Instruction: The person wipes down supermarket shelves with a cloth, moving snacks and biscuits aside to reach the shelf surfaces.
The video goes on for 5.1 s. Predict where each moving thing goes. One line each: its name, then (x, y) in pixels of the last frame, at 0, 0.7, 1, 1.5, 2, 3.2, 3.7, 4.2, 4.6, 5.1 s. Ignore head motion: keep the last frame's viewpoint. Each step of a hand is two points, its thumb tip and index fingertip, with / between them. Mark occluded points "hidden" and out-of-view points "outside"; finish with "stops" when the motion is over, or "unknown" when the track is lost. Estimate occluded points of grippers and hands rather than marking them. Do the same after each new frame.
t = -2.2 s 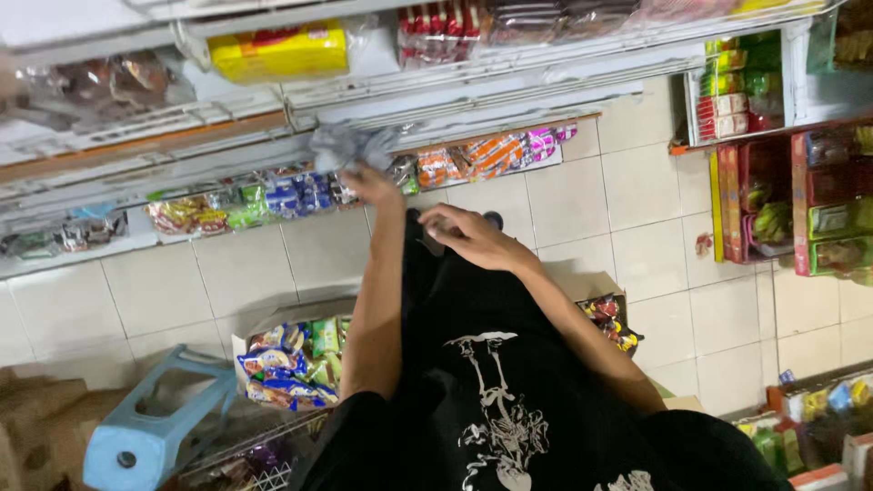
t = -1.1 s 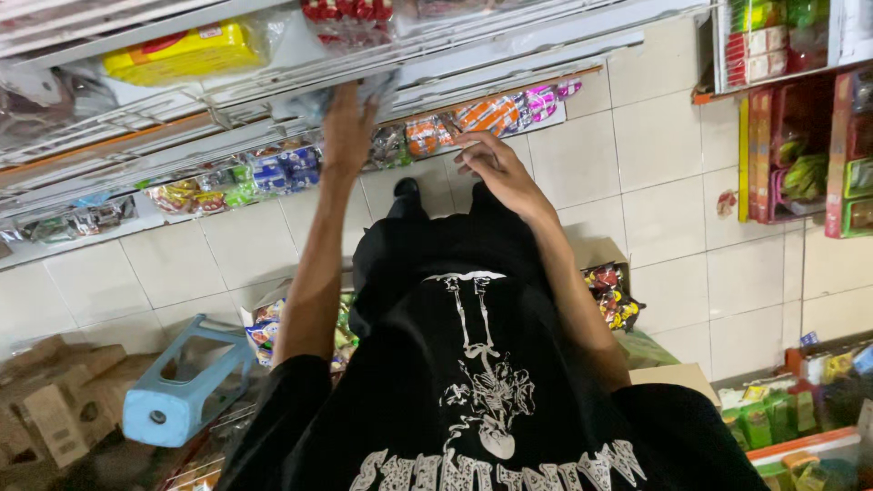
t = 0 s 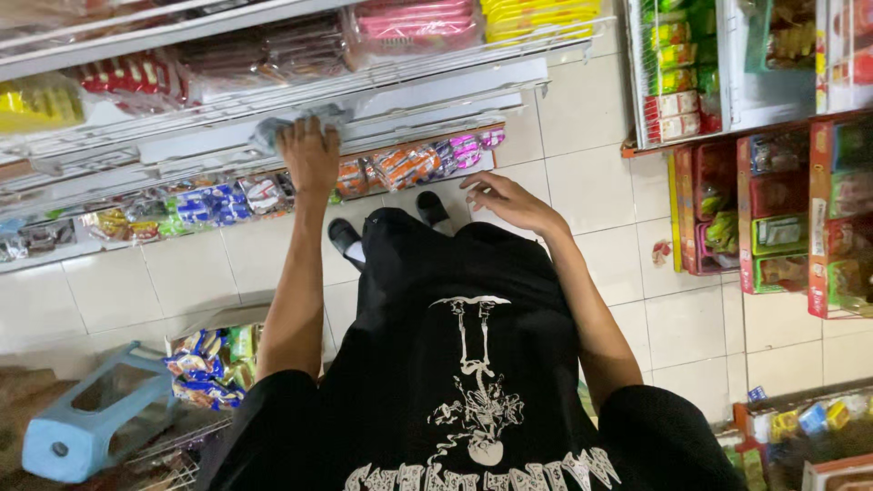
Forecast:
blue and white checked cloth: (300, 125) (442, 92) (416, 104) (458, 95) (423, 98) (479, 108) (549, 89) (399, 136) (330, 146) (229, 155)
left hand: (334, 130)/(321, 123) (460, 118)/(457, 89) (438, 117)/(429, 96) (454, 117)/(441, 84) (398, 141)/(378, 105) (392, 169)/(375, 109) (383, 158)/(372, 118) (395, 165)/(371, 124) (328, 162)/(291, 149) (229, 165)/(219, 166)
right hand: (471, 195)/(463, 188) (478, 153)/(478, 128) (469, 158)/(468, 132) (468, 114)/(477, 77) (423, 108)/(434, 75) (480, 89)/(462, 88) (563, 67)/(537, 74) (391, 146)/(388, 146) (338, 110)/(322, 125) (248, 154)/(247, 162)

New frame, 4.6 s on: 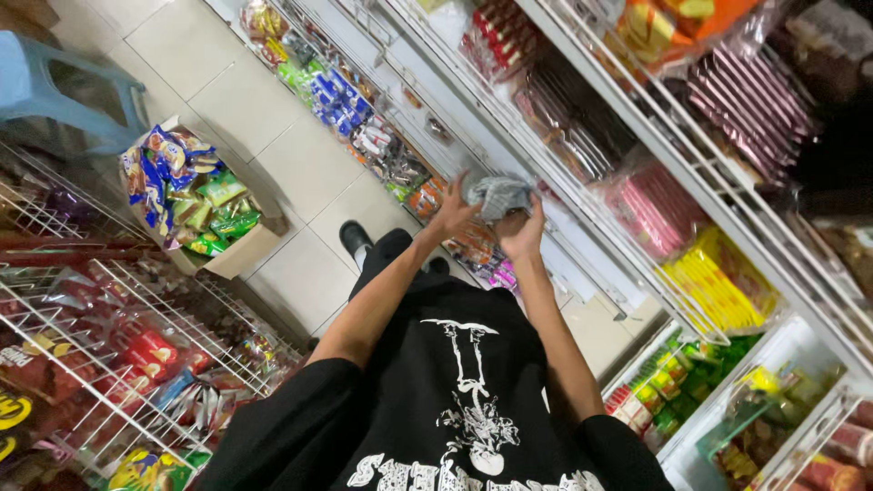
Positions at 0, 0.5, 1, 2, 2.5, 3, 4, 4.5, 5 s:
blue and white checked cloth: (498, 195) (442, 122) (385, 45) (388, 69) (360, 116) (426, 101) (621, 303) (441, 192) (564, 328)
left hand: (486, 200)/(476, 167) (436, 126)/(422, 115) (400, 81)/(407, 37) (388, 85)/(411, 64) (362, 112)/(358, 90) (453, 113)/(433, 89) (600, 313)/(613, 294) (429, 197)/(439, 194) (557, 364)/(566, 313)
right hand: (531, 188)/(511, 181) (457, 138)/(445, 138) (476, 128)/(454, 125) (472, 142)/(450, 144) (472, 145)/(440, 150) (472, 178)/(446, 174) (558, 364)/(548, 350) (577, 372)/(562, 352) (566, 330)/(571, 321)

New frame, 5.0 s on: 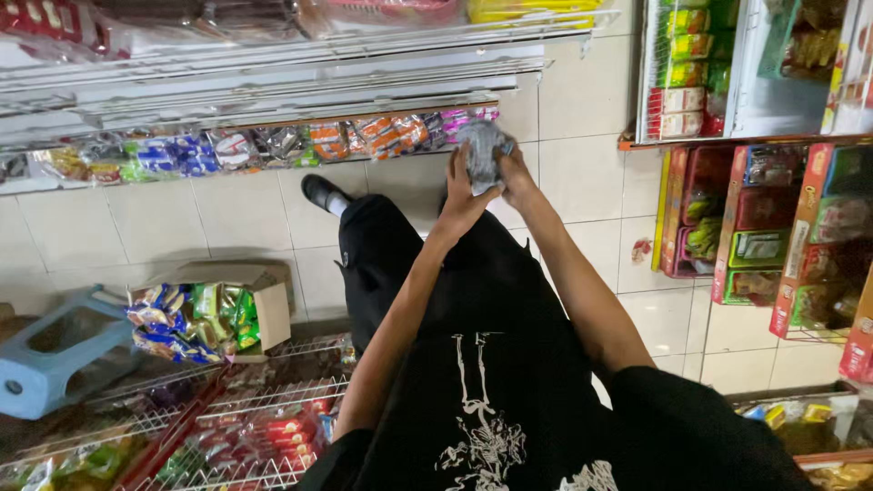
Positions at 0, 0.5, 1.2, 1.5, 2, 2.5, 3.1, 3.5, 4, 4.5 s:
blue and white checked cloth: (483, 150) (417, 117) (384, 106) (205, 125) (150, 168) (222, 177) (316, 153) (327, 119) (514, 111) (483, 91)
left hand: (500, 193)/(463, 142) (322, 244)/(324, 230) (239, 140)/(199, 84) (257, 192)/(214, 142) (141, 179)/(147, 171) (188, 164)/(227, 166) (301, 171)/(310, 145) (343, 102)/(330, 99) (502, 119)/(488, 85) (474, 121)/(484, 65)
right hand: (492, 147)/(493, 130) (398, 116)/(416, 68) (377, 99)/(388, 55) (176, 114)/(161, 55) (151, 186)/(160, 163) (218, 201)/(218, 161) (336, 165)/(352, 149) (567, 121)/(556, 115) (632, 188)/(616, 181) (585, 234)/(573, 227)

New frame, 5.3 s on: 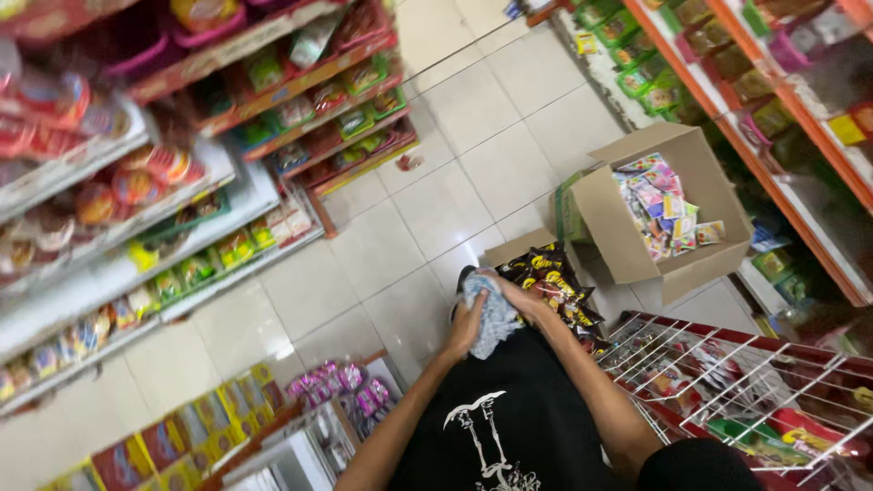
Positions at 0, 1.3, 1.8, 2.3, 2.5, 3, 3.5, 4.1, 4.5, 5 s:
blue and white checked cloth: (488, 314) (607, 9) outside outside outside outside outside outside outside outside
left hand: (485, 293)/(489, 302) outside/(529, 9) outside outside outside outside outside outside outside outside
right hand: (485, 276)/(473, 275) outside/(680, 12) outside outside outside outside outside outside outside outside

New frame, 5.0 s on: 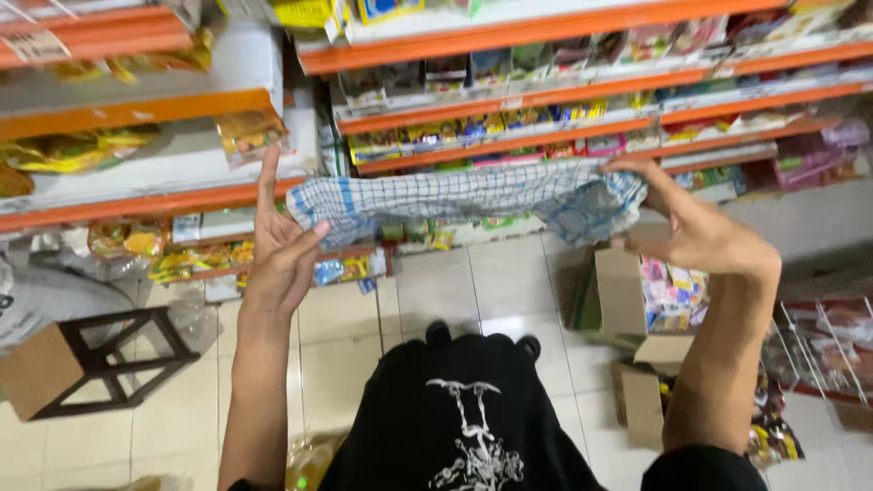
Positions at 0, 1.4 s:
blue and white checked cloth: (467, 198) outside
left hand: (329, 226)/(271, 143) outside
right hand: (627, 242)/(605, 171) outside

